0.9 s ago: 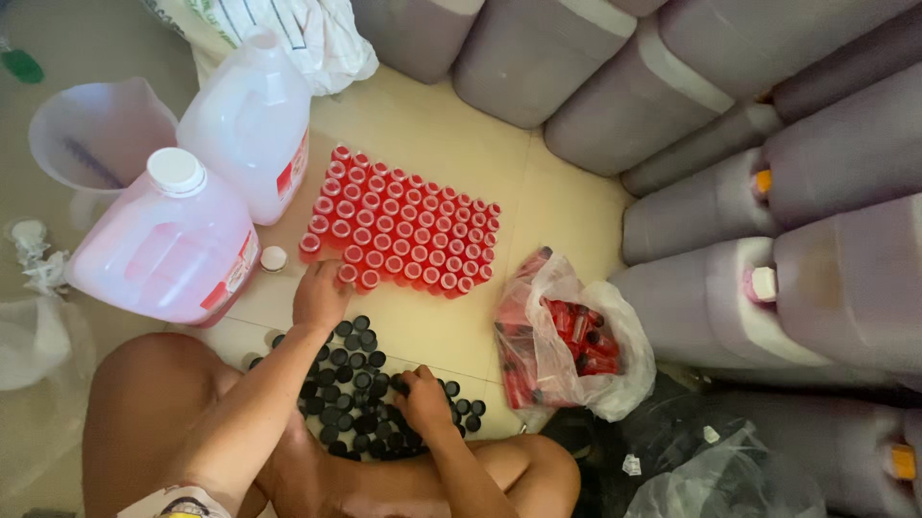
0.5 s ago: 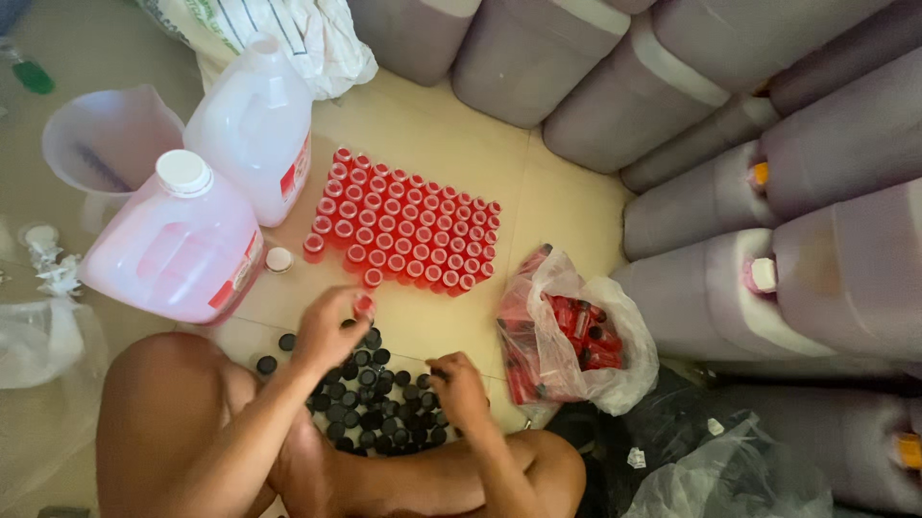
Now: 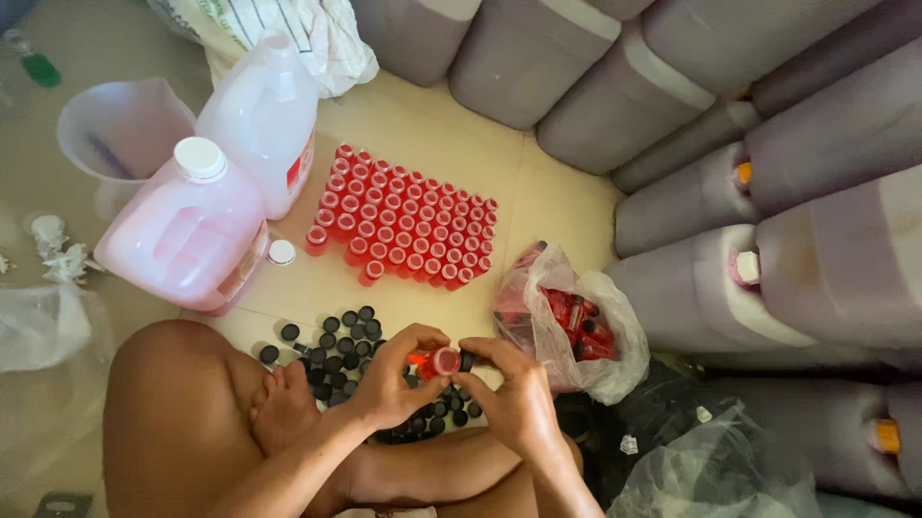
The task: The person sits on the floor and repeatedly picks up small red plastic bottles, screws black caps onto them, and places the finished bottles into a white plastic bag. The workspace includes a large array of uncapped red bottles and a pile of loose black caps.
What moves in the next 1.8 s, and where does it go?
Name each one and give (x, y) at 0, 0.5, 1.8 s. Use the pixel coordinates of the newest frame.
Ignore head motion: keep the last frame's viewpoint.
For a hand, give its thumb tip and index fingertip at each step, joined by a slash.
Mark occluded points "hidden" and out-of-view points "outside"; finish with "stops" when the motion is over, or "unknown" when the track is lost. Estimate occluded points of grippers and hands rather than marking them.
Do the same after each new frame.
small red plastic bottle: (436, 363) (433, 392) (463, 431)
black bottle cap: (467, 360) (470, 396) hidden
left hand: (448, 375)/(448, 345) (458, 414)/(463, 380) (496, 444)/(488, 449)
right hand: (454, 376)/(462, 344) (464, 410)/(456, 383) (480, 440)/(514, 420)

